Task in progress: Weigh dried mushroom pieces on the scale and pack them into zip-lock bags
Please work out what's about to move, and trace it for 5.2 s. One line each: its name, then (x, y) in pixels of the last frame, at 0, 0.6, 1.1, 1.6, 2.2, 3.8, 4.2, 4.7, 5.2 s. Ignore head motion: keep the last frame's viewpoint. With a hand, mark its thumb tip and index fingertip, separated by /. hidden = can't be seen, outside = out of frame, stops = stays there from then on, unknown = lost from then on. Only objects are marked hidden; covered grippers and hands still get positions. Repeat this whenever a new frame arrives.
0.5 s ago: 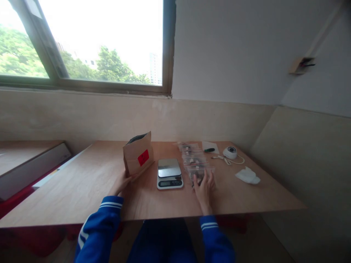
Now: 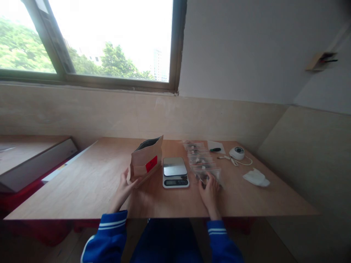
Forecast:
clear zip-lock bag with red seal: (207, 176) (156, 187) (156, 194) (158, 189) (153, 187) (166, 195) (164, 196) (167, 199) (164, 201)
left hand: (139, 177)/(132, 170) (153, 183)/(160, 191) (158, 187)/(156, 196) (165, 192)/(166, 200) (165, 192)/(167, 203) (158, 187)/(162, 186) (155, 188)/(156, 186) (157, 190)/(158, 188) (157, 190)/(162, 189)
right hand: (202, 180)/(206, 173) (167, 188)/(160, 188) (169, 193)/(159, 194) (168, 193)/(165, 198) (165, 196)/(162, 200) (184, 187)/(185, 181) (168, 199)/(170, 183) (167, 204)/(166, 183) (168, 206)/(168, 187)

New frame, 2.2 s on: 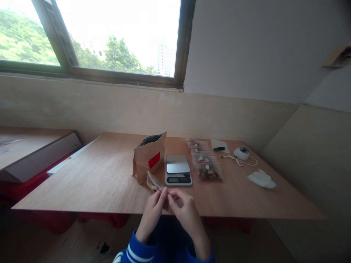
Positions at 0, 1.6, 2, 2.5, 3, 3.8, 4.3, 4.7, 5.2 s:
clear zip-lock bag with red seal: (156, 184) (169, 193) (167, 194) (169, 197) (167, 198) (164, 198) (163, 196) (160, 193) (158, 193)
dried mushroom piece: hidden hidden hidden hidden (168, 194) (170, 189) (174, 182) (157, 133) hidden
left hand: (168, 190)/(170, 201) (161, 184)/(164, 183) (158, 185)/(159, 182) (160, 187)/(161, 185) (160, 187)/(164, 186) (158, 188)/(164, 189) (155, 188)/(161, 186) (153, 187)/(158, 184) (151, 187)/(157, 183)
right hand: (169, 194)/(165, 197) (188, 186)/(189, 180) (171, 197)/(173, 180) (170, 202)/(169, 181) (170, 203)/(171, 185) (170, 198)/(168, 182) (176, 184)/(178, 174) (156, 138)/(159, 128) (154, 144)/(152, 136)

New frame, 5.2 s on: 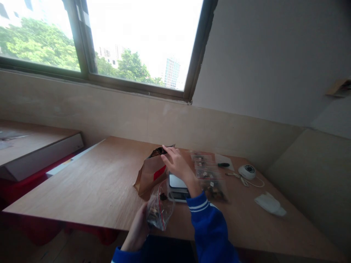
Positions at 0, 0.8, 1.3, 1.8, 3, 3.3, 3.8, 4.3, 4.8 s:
clear zip-lock bag with red seal: (160, 208) (162, 203) (162, 205) (156, 203) (173, 206) (170, 199) (168, 199) (166, 200) (159, 201)
dried mushroom piece: hidden hidden (171, 198) (158, 147) hidden hidden hidden hidden hidden
left hand: (153, 201)/(159, 197) (155, 201)/(159, 193) (154, 202)/(159, 197) (145, 202)/(154, 193) (159, 206)/(160, 199) (159, 203)/(158, 199) (160, 204)/(159, 198) (158, 204)/(159, 196) (152, 202)/(154, 200)
right hand: (163, 155)/(161, 146) (172, 201)/(167, 191) (175, 195)/(171, 191) (160, 148)/(154, 147) (168, 207)/(166, 196) (164, 207)/(164, 197) (170, 204)/(167, 195) (174, 198)/(174, 188) (181, 190)/(181, 181)

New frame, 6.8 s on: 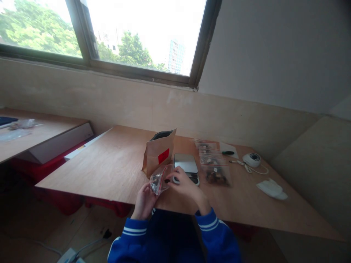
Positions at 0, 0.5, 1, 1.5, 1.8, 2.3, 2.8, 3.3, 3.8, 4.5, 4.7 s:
clear zip-lock bag with red seal: (161, 180) (159, 183) (160, 183) (158, 182) (159, 185) (160, 198) (159, 198) (154, 193) (156, 191) (157, 187) (161, 185)
small dark mushroom piece: (167, 180) (166, 184) (170, 132) hidden hidden hidden hidden hidden hidden hidden hidden
small mushroom fragment: hidden hidden hidden (194, 175) (194, 175) (197, 176) (171, 131) hidden hidden hidden hidden
left hand: (153, 183)/(156, 179) (152, 184)/(157, 179) (153, 184)/(156, 179) (152, 184)/(155, 179) (151, 185)/(153, 182) (154, 189)/(159, 185) (153, 191)/(159, 187) (149, 187)/(153, 182) (150, 186)/(149, 187) (150, 185)/(153, 181) (154, 183)/(157, 176)
right hand: (169, 182)/(166, 180) (164, 187)/(164, 185) (172, 133)/(169, 133) (192, 150)/(189, 148) (198, 173)/(199, 175) (198, 176)/(200, 178) (171, 130)/(172, 131) (165, 165)/(162, 167) (163, 171)/(161, 172) (180, 146)/(174, 142) (187, 169)/(183, 169)

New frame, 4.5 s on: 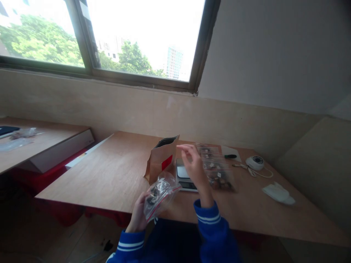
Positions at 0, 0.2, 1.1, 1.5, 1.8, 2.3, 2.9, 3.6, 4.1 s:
clear zip-lock bag with red seal: (161, 196) (164, 193) (180, 194) (177, 193) (176, 191) (175, 193) (178, 197) (166, 185) (164, 187)
dried mushroom piece: hidden hidden hidden hidden hidden (171, 193) (181, 183) (193, 173) (168, 139)
left hand: (154, 193)/(156, 189) (157, 191)/(160, 183) (174, 192)/(172, 190) (167, 199)/(169, 187) (168, 197)/(168, 186) (166, 193)/(167, 194) (170, 199)/(170, 192) (159, 191)/(158, 187) (155, 192)/(155, 186)
right hand: (183, 152)/(177, 149) (191, 176)/(186, 176) (174, 197)/(174, 182) (175, 198)/(172, 186) (176, 196)/(174, 187) (174, 196)/(173, 186) (171, 195)/(172, 184) (191, 174)/(193, 166) (169, 142)/(162, 134)

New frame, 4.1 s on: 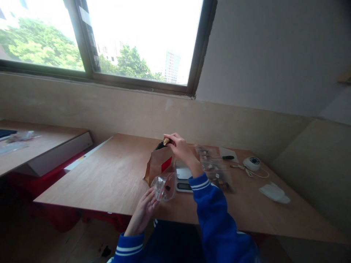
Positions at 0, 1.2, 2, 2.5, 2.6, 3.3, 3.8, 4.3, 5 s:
clear zip-lock bag with red seal: (164, 188) (164, 189) (171, 191) (174, 190) (175, 190) (173, 187) (162, 194) (161, 195) (187, 200)
small dark mushroom piece: (167, 188) (170, 188) hidden hidden hidden hidden (179, 149) hidden hidden
left hand: (155, 193)/(155, 187) (156, 191)/(160, 182) (164, 192)/(163, 184) (167, 194)/(166, 187) (167, 193)/(164, 188) (162, 190)/(160, 187) (151, 189)/(150, 187) (151, 189)/(149, 187) (170, 197)/(171, 192)
right hand: (168, 143)/(162, 136) (171, 191)/(164, 185) (173, 192)/(172, 190) (170, 189)/(168, 183) (170, 189)/(168, 184) (171, 190)/(173, 188) (179, 150)/(182, 149) (170, 143)/(165, 143) (204, 183)/(196, 190)

